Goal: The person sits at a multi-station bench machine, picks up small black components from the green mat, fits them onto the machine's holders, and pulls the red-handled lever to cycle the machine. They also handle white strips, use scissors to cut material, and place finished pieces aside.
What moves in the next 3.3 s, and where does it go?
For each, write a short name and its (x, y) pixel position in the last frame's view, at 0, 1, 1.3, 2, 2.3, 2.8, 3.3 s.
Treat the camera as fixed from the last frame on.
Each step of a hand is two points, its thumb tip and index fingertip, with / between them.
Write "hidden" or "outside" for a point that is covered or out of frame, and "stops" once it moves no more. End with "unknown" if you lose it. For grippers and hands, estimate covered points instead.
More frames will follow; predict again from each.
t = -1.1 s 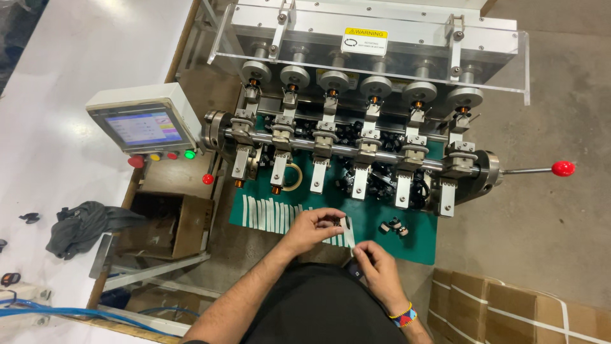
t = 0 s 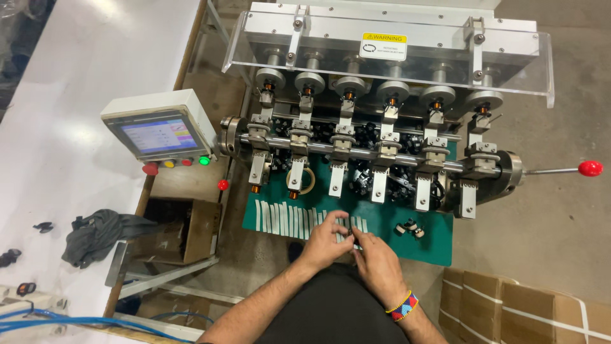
small black bobbin with copper coil: (344, 229) (396, 218) stops
small black bobbin with copper coil: (293, 194) (293, 194) (307, 199) (344, 214) (360, 228) (330, 232) (326, 230)
white tape strip: (365, 226) (365, 226) (365, 226) (365, 226) (365, 226) (365, 226) (337, 254)
left hand: (352, 244)/(348, 222) (286, 204)/(289, 204) (292, 222)/(292, 211) (345, 225)/(350, 210) (358, 239)/(360, 224) (333, 240)/(330, 226) (330, 239)/(330, 219)
right hand: (355, 248)/(354, 231) (311, 224)/(312, 210) (303, 198)/(294, 211) (358, 240)/(354, 246) (370, 243)/(369, 246) (359, 231)/(363, 216) (342, 248)/(342, 238)

